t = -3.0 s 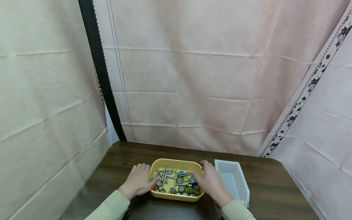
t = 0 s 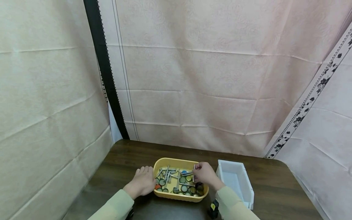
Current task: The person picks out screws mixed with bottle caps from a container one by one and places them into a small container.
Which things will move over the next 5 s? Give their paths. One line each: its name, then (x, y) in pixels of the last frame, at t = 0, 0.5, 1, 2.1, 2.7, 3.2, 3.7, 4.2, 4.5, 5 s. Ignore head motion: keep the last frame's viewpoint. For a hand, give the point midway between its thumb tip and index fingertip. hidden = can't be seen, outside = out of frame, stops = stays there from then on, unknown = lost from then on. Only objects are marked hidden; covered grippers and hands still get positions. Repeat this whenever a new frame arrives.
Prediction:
silver screw: (194, 172) (208, 166) (226, 166) (224, 179) (224, 179) hidden hidden hidden hidden hidden
right hand: (192, 172) (205, 164) (224, 164) (223, 177) (222, 178) (223, 173) (217, 160) (192, 165) (182, 175) (179, 180)

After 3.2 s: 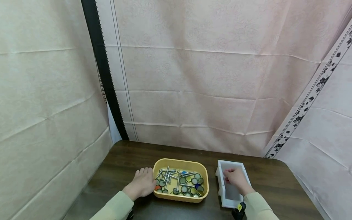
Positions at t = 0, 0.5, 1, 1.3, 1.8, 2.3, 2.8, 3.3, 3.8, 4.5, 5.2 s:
silver screw: (178, 181) (178, 181) (178, 181) (178, 181) (178, 181) (177, 180) (178, 179) (184, 173) (196, 169) (218, 167) (226, 178)
right hand: (223, 174) (217, 161) (192, 165) (182, 176) (179, 181) (177, 183) (178, 183) (182, 172) (194, 167) (217, 165) (227, 178)

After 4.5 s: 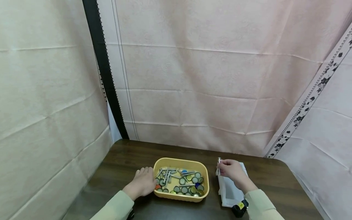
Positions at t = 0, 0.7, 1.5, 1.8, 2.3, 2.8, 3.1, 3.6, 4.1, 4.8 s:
silver screw: (219, 167) (227, 178) (225, 180) (226, 180) (226, 181) (236, 187) stops
right hand: (218, 165) (228, 178) (223, 180) (223, 180) (224, 181) (223, 164) (208, 161) (188, 176) (185, 183) (185, 186)

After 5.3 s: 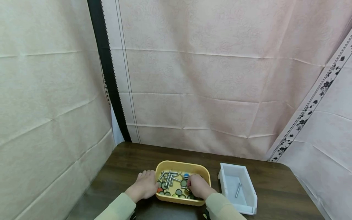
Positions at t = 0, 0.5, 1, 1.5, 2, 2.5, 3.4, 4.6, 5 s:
silver screw: (188, 188) (187, 183) (191, 176) (201, 170) (213, 167) (227, 167) (228, 182) hidden hidden
right hand: (188, 187) (188, 187) (189, 176) (198, 169) (211, 166) (224, 166) (227, 183) (227, 187) (229, 178)

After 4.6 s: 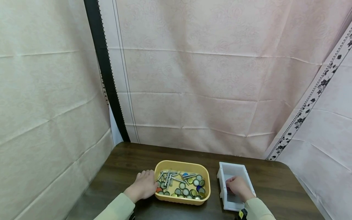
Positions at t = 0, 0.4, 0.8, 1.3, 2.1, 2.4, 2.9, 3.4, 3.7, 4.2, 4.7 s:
silver screw: (190, 177) (190, 177) (190, 177) (190, 177) (190, 177) (188, 177) (188, 179) (187, 178) (188, 177) (196, 175) (201, 169)
right hand: (226, 186) (228, 177) (217, 161) (191, 170) (190, 176) (190, 175) (189, 176) (187, 173) (188, 173) (195, 171) (199, 167)

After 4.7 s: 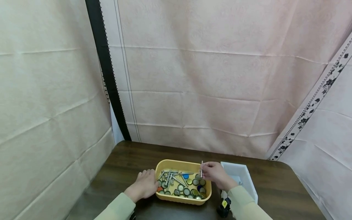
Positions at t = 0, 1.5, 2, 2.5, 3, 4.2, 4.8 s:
silver screw: (201, 169) (229, 183) (228, 185) (229, 185) (231, 188) stops
right hand: (200, 167) (228, 183) (227, 184) (228, 184) (228, 170) (185, 173) (187, 178)

